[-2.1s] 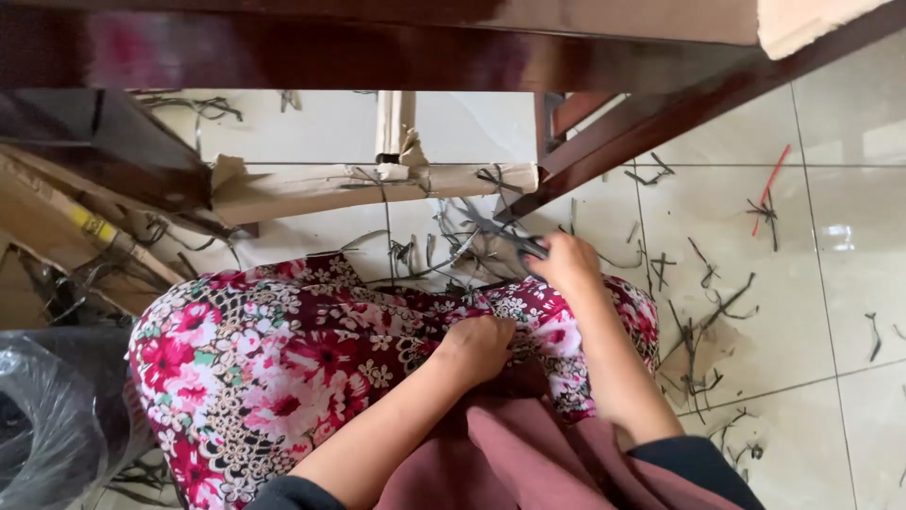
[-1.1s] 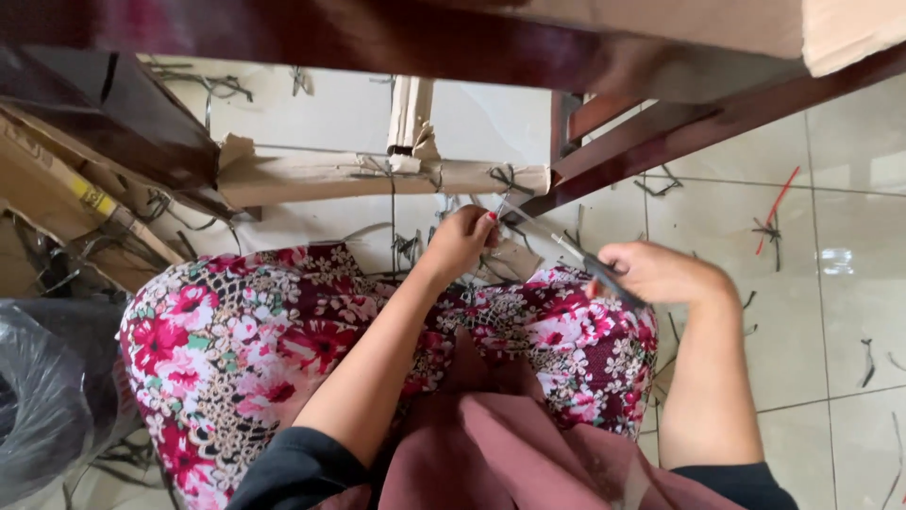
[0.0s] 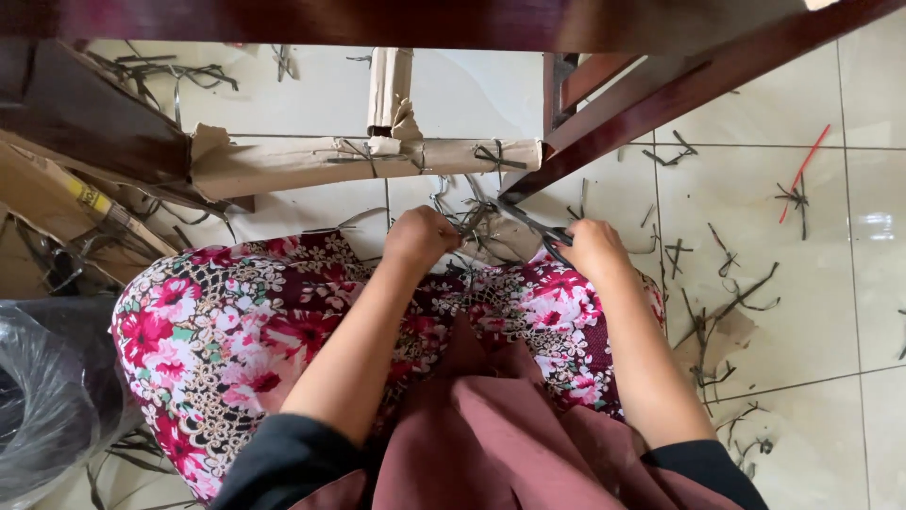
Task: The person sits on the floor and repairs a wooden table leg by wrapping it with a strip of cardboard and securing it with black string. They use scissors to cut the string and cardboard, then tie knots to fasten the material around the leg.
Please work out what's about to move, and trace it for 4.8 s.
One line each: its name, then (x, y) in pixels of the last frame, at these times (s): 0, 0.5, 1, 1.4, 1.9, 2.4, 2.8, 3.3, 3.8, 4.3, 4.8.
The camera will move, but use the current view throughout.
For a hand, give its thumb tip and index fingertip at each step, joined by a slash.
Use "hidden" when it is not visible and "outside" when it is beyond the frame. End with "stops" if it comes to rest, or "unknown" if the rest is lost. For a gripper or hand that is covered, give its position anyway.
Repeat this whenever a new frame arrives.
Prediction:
black-handled scissors: (538, 229) (494, 220) stops
black plastic string piece: (470, 227) (483, 233) (477, 218) (477, 224) (478, 252) (501, 250) (496, 245) (507, 250) (508, 249) (516, 245) (490, 241)
left hand: (455, 244)/(456, 239) (456, 268)/(464, 261) (455, 232)/(464, 215) (467, 239)/(470, 228) (468, 274)/(470, 269) (472, 268)/(461, 257) (474, 277)/(471, 272) (480, 260)/(482, 253) (476, 256)/(476, 250) (472, 249)/(473, 240) (472, 255)/(477, 238)
right hand: (559, 251)/(564, 241) (506, 258)/(505, 240) (462, 251)/(465, 256) (460, 230)/(467, 225) (468, 287)/(456, 295) (492, 254)/(479, 268) (505, 262)/(504, 268) (509, 249)/(511, 254) (497, 249)/(503, 249) (486, 253)/(489, 249) (493, 256)/(485, 259)

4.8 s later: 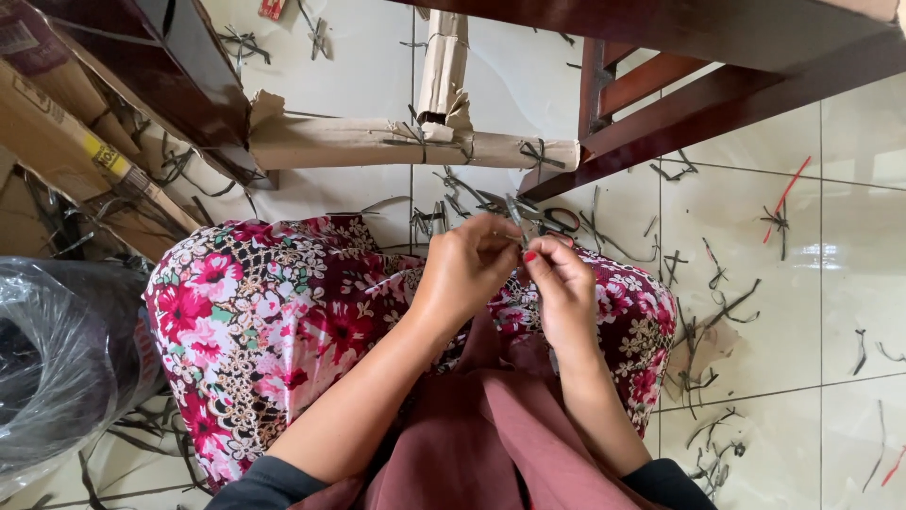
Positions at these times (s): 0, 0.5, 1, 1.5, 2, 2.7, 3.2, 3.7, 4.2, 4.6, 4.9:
black plastic string piece: (521, 238) (523, 241) (532, 234) (504, 241) (497, 251) (486, 220) (470, 201) (438, 200) (369, 185) (335, 159) (331, 155)
left hand: (516, 249)/(521, 233) (508, 240)/(521, 234) (518, 240)/(513, 218) (498, 225)/(503, 220) (499, 227)/(503, 225) (470, 203)/(478, 204) (376, 154)/(394, 153) (346, 147)/(362, 148) (351, 153)/(340, 132) (337, 193)/(330, 184) (336, 173)/(328, 193)
right hand: (531, 252)/(522, 255) (522, 256)/(517, 247) (506, 272)/(499, 281) (486, 300)/(482, 307) (512, 229)/(514, 218) (505, 229)/(505, 240) (551, 243)/(545, 247) (483, 272)/(481, 242) (383, 197)/(367, 187) (320, 110)/(324, 112) (314, 118)/(327, 74)

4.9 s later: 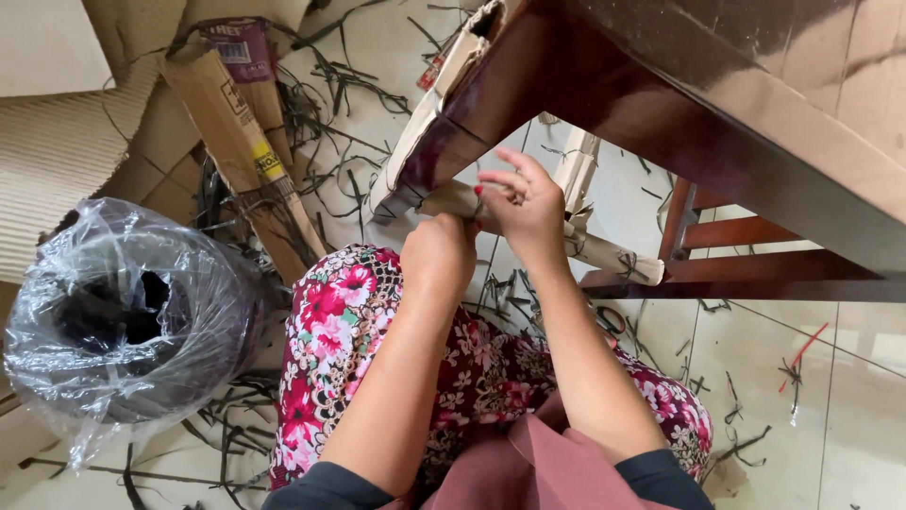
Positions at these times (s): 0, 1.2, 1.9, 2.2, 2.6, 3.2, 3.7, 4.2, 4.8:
left hand: (467, 230)/(452, 243) (472, 257)/(433, 236) (447, 243)/(458, 240) (462, 223)/(468, 217) (476, 241)/(475, 210) (459, 224)/(468, 211) (464, 238)/(460, 218) (464, 241)/(462, 227) (454, 223)/(461, 226)
right hand: (479, 186)/(497, 155) (452, 193)/(486, 218) (483, 234)/(469, 202) (481, 219)/(476, 216) (493, 219)/(484, 221) (488, 199)/(489, 192) (478, 202)/(468, 204) (468, 213)/(466, 212) (475, 219)/(468, 226)

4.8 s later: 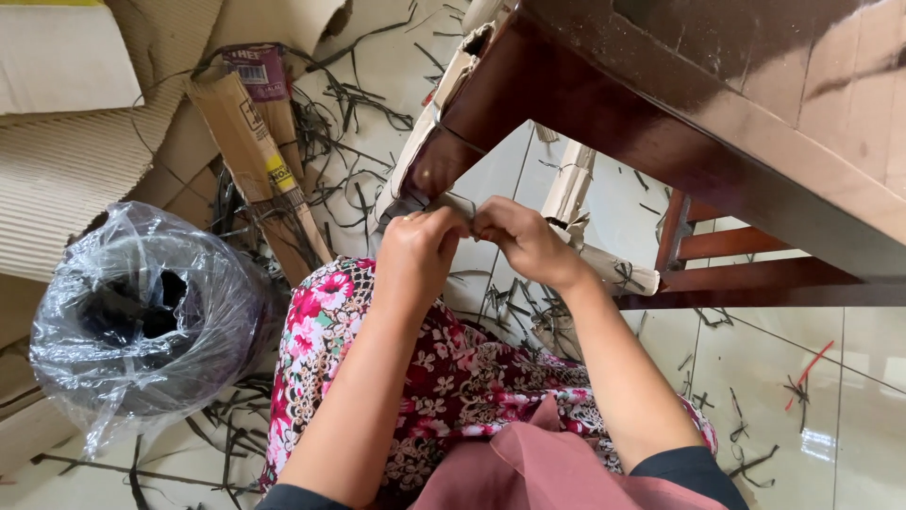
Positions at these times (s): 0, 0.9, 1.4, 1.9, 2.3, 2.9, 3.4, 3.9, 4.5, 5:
black plastic string piece: (471, 222) (469, 225) (464, 224) (471, 198) (478, 203) (481, 197) (481, 203) (469, 199) (465, 207) (468, 207)
left hand: (456, 231)/(461, 233) (451, 262)/(454, 258) (446, 282)/(457, 275) (467, 221)/(466, 221) (461, 215)/(467, 207) (466, 216)/(471, 207) (469, 212)/(467, 208) (462, 216)/(465, 208) (461, 222)/(453, 211) (464, 214)/(465, 214)
right hand: (475, 228)/(469, 234) (481, 190)/(468, 192) (470, 184)/(464, 178) (472, 180)/(471, 167) (491, 213)/(488, 223) (473, 207)/(483, 197) (490, 214)/(485, 216) (474, 200)/(476, 200) (472, 215)/(462, 207) (473, 211)/(465, 214)

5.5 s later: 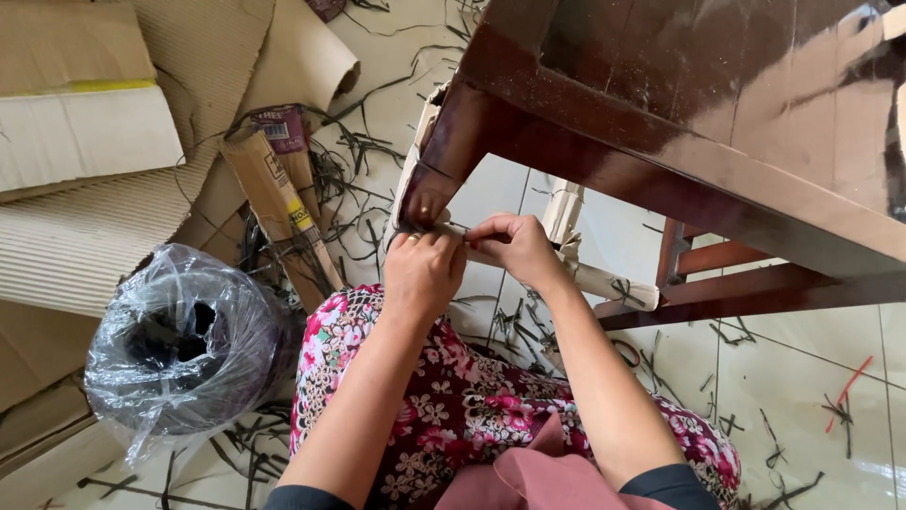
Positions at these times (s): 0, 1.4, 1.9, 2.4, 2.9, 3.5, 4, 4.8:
black-handled scissors: (623, 354) (613, 332) (584, 333) (558, 332) (548, 363) (484, 332) (510, 346) (573, 323)
left hand: (460, 242)/(455, 246) (534, 431)/(535, 398) (509, 415)/(509, 395) (516, 353)/(517, 342) (474, 248)/(465, 250) (445, 259)/(427, 264) (435, 292)/(424, 293) (535, 467)/(537, 466)
right hand: (466, 245)/(463, 238) (617, 353)/(613, 349) (592, 362)/(587, 356) (573, 364)/(584, 354) (544, 412)/(540, 409) (516, 367)/(525, 394) (507, 383)/(510, 374) (544, 334)/(545, 331)

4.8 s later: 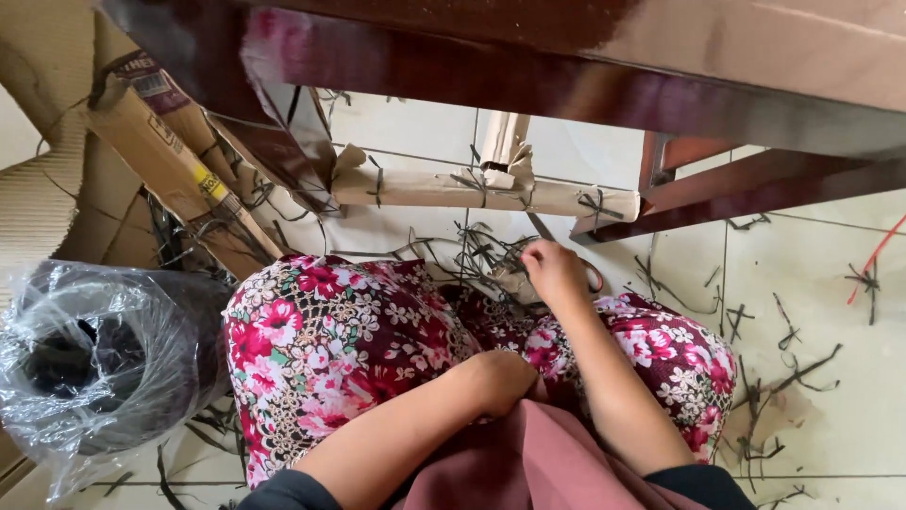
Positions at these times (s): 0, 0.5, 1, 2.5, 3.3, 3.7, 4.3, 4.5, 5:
black-handled scissors: (552, 244) (559, 265) stops
black plastic string piece: (378, 186) (378, 186) (378, 186) (378, 186) (378, 186) (378, 186) (378, 186) (378, 186) (318, 168)
grey-black plastic string scrap: (510, 258) (529, 278) (520, 273) (579, 296) (549, 304) (572, 311) hidden hidden hidden
dark wooden table-like furniture: (552, 74) (552, 74) (552, 74) (552, 74) (552, 74) (552, 74) (552, 74) (552, 74) (447, 19)
left hand: (518, 407)/(521, 405) (515, 409)/(513, 401) (515, 415)/(516, 406) (518, 330)/(517, 329) (512, 339)/(523, 335) (507, 355)/(496, 356) (480, 315)/(467, 270) (397, 254)/(293, 206) (329, 205)/(216, 134)
right hand: (523, 260)/(524, 257) (530, 252)/(528, 249) (516, 303)/(538, 295) (613, 263)/(621, 251) (574, 271)/(550, 276) (613, 277)/(597, 280) (668, 237)/(696, 218) (672, 219)/(688, 202) (607, 236)/(619, 237)

